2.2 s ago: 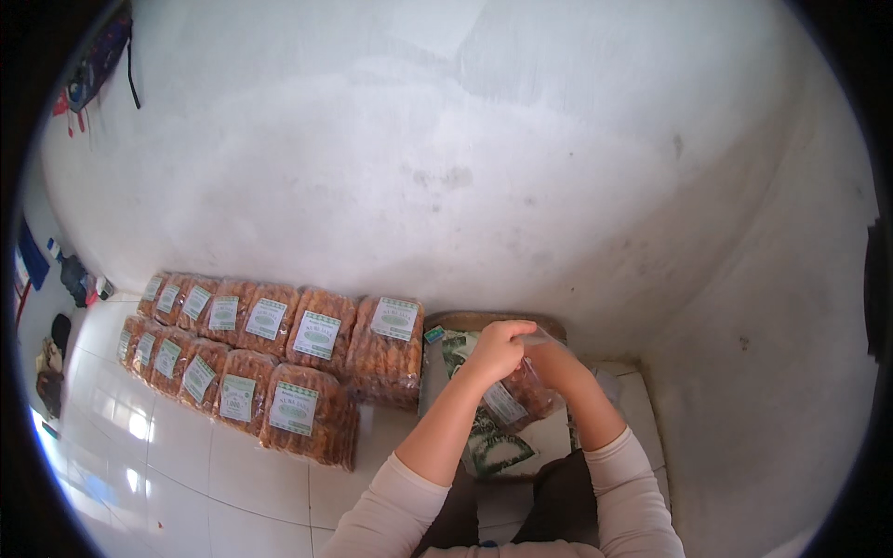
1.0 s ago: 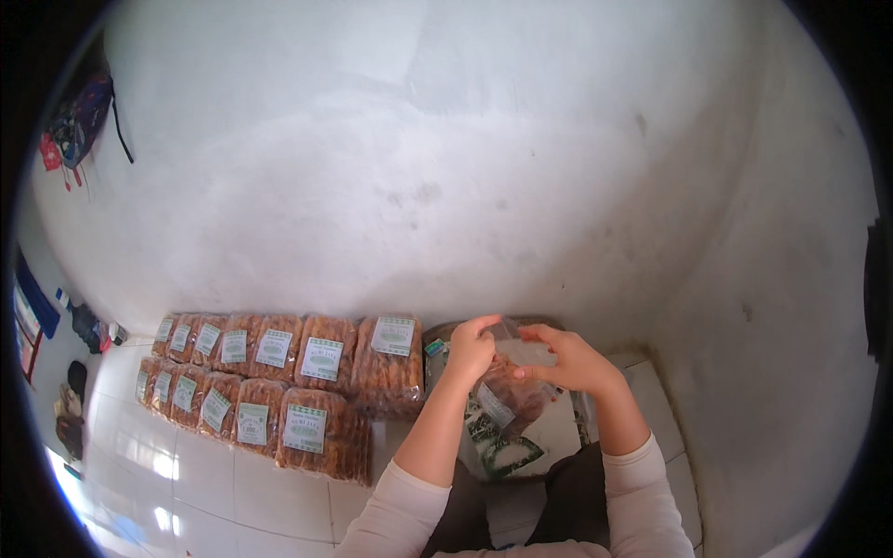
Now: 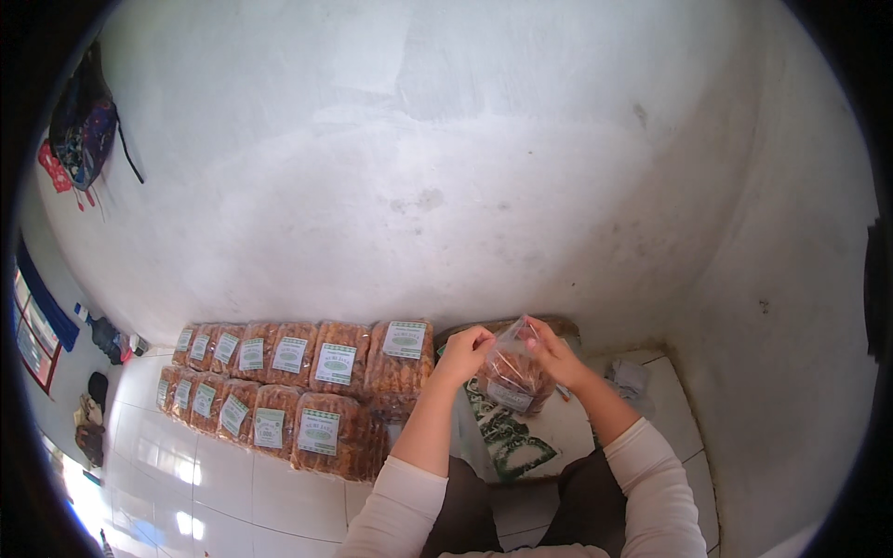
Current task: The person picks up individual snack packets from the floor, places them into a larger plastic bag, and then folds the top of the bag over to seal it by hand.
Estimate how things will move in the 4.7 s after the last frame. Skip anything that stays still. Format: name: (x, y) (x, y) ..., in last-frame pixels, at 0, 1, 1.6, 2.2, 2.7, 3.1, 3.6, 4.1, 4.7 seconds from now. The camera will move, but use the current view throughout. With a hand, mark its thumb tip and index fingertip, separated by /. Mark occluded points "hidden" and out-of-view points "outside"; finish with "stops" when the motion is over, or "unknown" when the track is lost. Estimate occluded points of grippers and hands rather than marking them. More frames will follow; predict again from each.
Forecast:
clear plastic bag of brown snacks with label: (515, 374) (528, 393) (529, 402) (530, 402) (536, 396) (538, 391) (528, 372) (534, 367) (513, 384)
left hand: (493, 345)/(492, 340) (538, 382)/(530, 351) (553, 390)/(548, 360) (552, 387)/(548, 363) (556, 400)/(547, 339) (551, 391)/(544, 351) (527, 372)/(525, 334) (496, 331)/(501, 326) (490, 347)/(477, 346)
right hand: (525, 351)/(527, 320) (549, 322)/(539, 343) (552, 322)/(546, 346) (553, 320)/(547, 342) (560, 312)/(552, 336) (563, 315)/(548, 328) (565, 347)/(567, 306) (556, 337)/(549, 339) (559, 352)/(562, 352)

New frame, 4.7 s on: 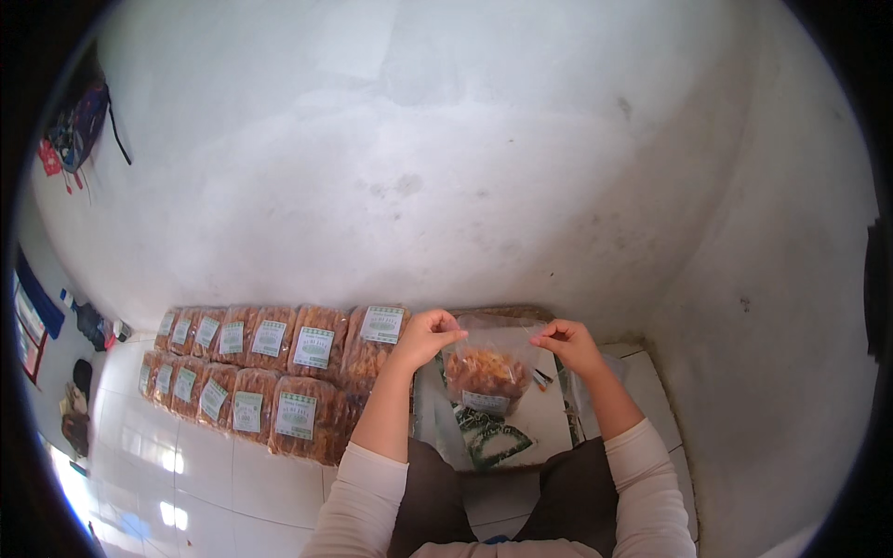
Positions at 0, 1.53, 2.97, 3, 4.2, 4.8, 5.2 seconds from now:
left hand: (466, 333)/(454, 332) (430, 325)/(434, 323) (441, 329)/(444, 329) (441, 330)/(444, 330) (457, 330)/(458, 330) (463, 337)/(463, 334) (453, 332)/(454, 331)
right hand: (536, 340)/(539, 340) (530, 345)/(536, 329) (535, 336)/(535, 319) (531, 336)/(528, 320) (465, 372)/(494, 362) (473, 394)/(481, 351) (474, 394)/(482, 357)

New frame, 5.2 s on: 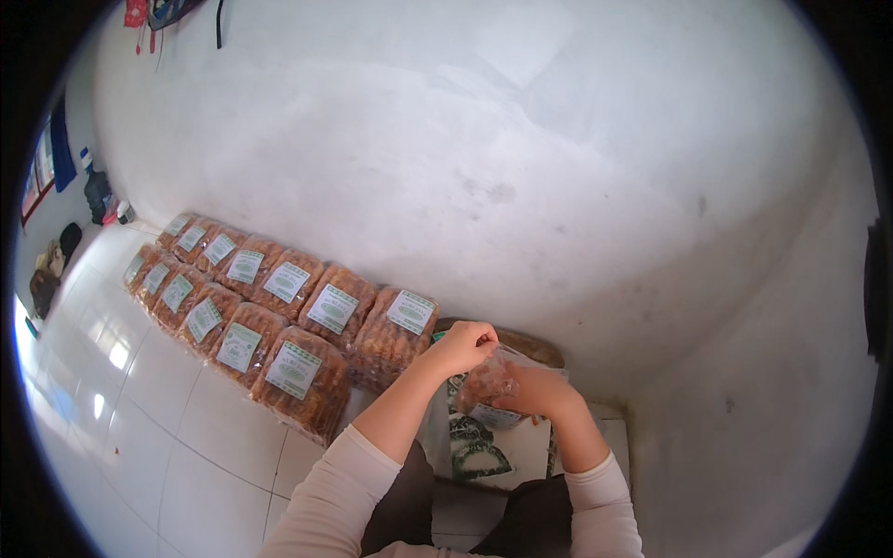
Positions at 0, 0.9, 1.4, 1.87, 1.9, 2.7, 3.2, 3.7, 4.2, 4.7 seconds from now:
clear plastic bag of brown snacks with label: (497, 392) (500, 389) (502, 384) (509, 382) (509, 382) (513, 386) (515, 386) (510, 378) (513, 378) (528, 373)
left hand: (492, 345)/(490, 344) (486, 333)/(487, 335) (481, 332)/(482, 332) (481, 334)/(481, 330) (482, 335)/(482, 331) (492, 363)/(482, 355) (485, 354)/(486, 348) (482, 346)/(477, 342) (491, 355)/(488, 347) (504, 366)/(510, 357)
right hand: (493, 407)/(505, 376) (533, 368)/(545, 321) (528, 371)/(523, 339) (535, 351)/(529, 347) (535, 351)/(529, 347) (544, 348)/(537, 343) (544, 352)/(536, 345) (545, 349)/(537, 344) (551, 341)/(541, 335) (553, 337)/(542, 333)

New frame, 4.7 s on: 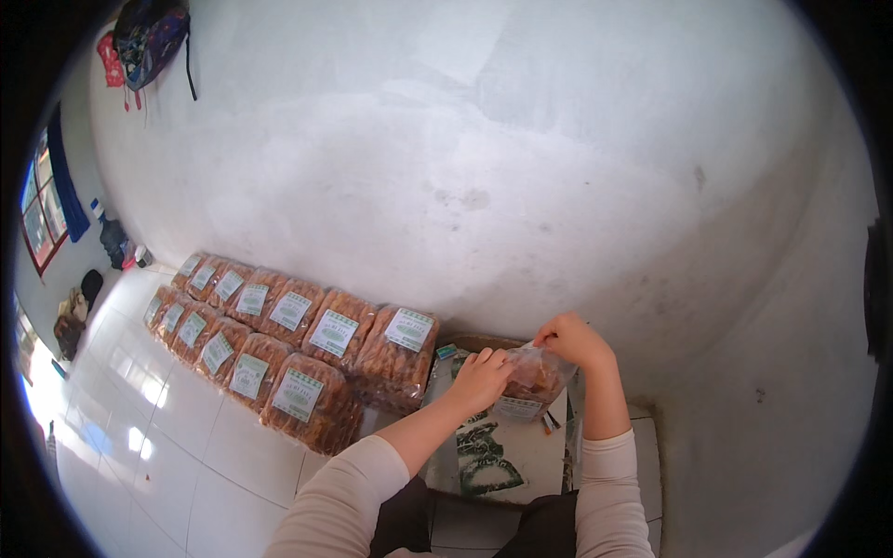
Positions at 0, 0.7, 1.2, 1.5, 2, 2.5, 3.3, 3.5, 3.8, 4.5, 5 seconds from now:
clear plastic bag of brown snacks with label: (527, 384) (509, 387) (520, 379) (528, 385) (529, 383) (533, 384) (536, 380) (531, 381) (526, 385) (525, 398) (524, 401)
left hand: (503, 378)/(507, 368) (487, 368)/(494, 353) (503, 376)/(502, 369) (521, 396)/(525, 384) (523, 398)/(529, 385) (522, 406)/(530, 397) (524, 375)/(526, 367) (522, 366)/(519, 359) (516, 364)/(510, 358) (525, 374)/(527, 360) (531, 371)/(530, 369)
right hand: (550, 343)/(539, 340) (539, 346)/(528, 348) (538, 336)/(526, 332) (540, 349)/(529, 345) (543, 363)/(539, 342) (558, 358)/(555, 347) (554, 342)/(548, 338) (547, 345)/(541, 339) (537, 349)/(528, 347) (549, 360)/(543, 358) (546, 360)/(546, 349)

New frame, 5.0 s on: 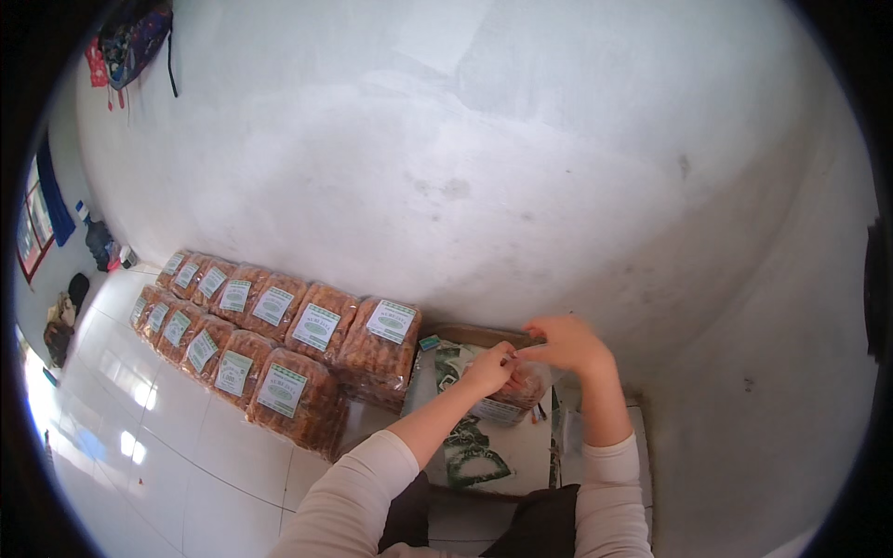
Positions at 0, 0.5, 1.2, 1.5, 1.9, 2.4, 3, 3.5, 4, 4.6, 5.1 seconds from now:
left hand: (518, 360)/(517, 359) (523, 363)/(523, 362) (526, 356)/(525, 359) (526, 355)/(525, 358) (531, 348)/(526, 356) (528, 342)/(526, 356) (532, 363)/(526, 360) (533, 361)/(525, 360) (525, 342)/(525, 353) (526, 354)/(527, 356) (523, 349)/(525, 350)
right hand: (533, 349)/(533, 338) (540, 353)/(536, 354) (543, 377)/(553, 351) (545, 366)/(550, 354) (543, 370)/(542, 362) (529, 383)/(523, 368) (541, 380)/(552, 352) (539, 372)/(538, 358) (536, 382)/(527, 358) (535, 389)/(528, 366) (530, 406)/(519, 395)

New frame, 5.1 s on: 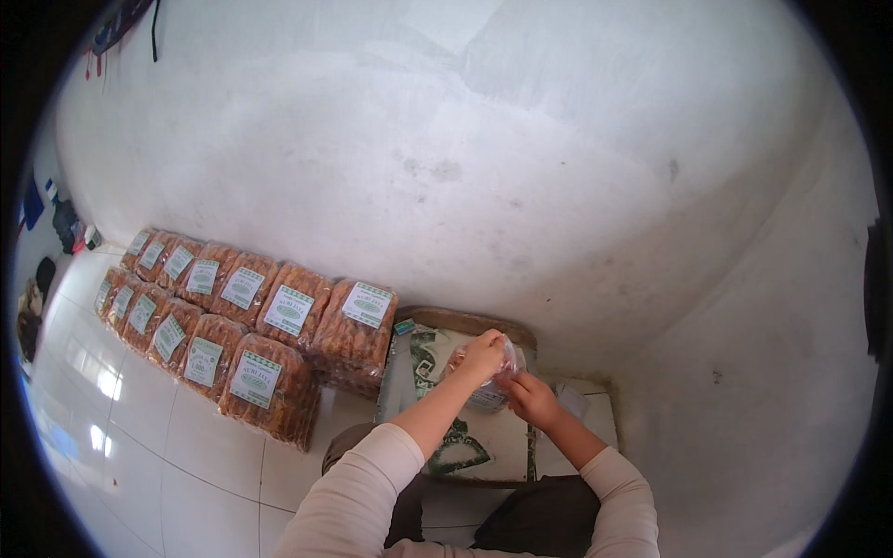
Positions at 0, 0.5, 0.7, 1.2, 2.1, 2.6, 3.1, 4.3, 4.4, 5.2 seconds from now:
left hand: (502, 336)/(502, 337) (505, 337)/(504, 338) (502, 337)/(501, 339) (499, 333)/(501, 335) (496, 377)/(498, 369) (504, 375)/(497, 356) (500, 363)/(492, 357) (481, 350)/(476, 351) (480, 349)/(475, 351) (493, 353)/(493, 338)
right hand: (510, 393)/(501, 382) (512, 350)/(507, 347) (502, 349)/(496, 349) (504, 348)/(500, 350) (507, 344)/(503, 344) (509, 343)/(504, 346) (507, 345)/(501, 345) (491, 357)/(492, 352) (490, 357)/(491, 352) (490, 367)/(489, 359)

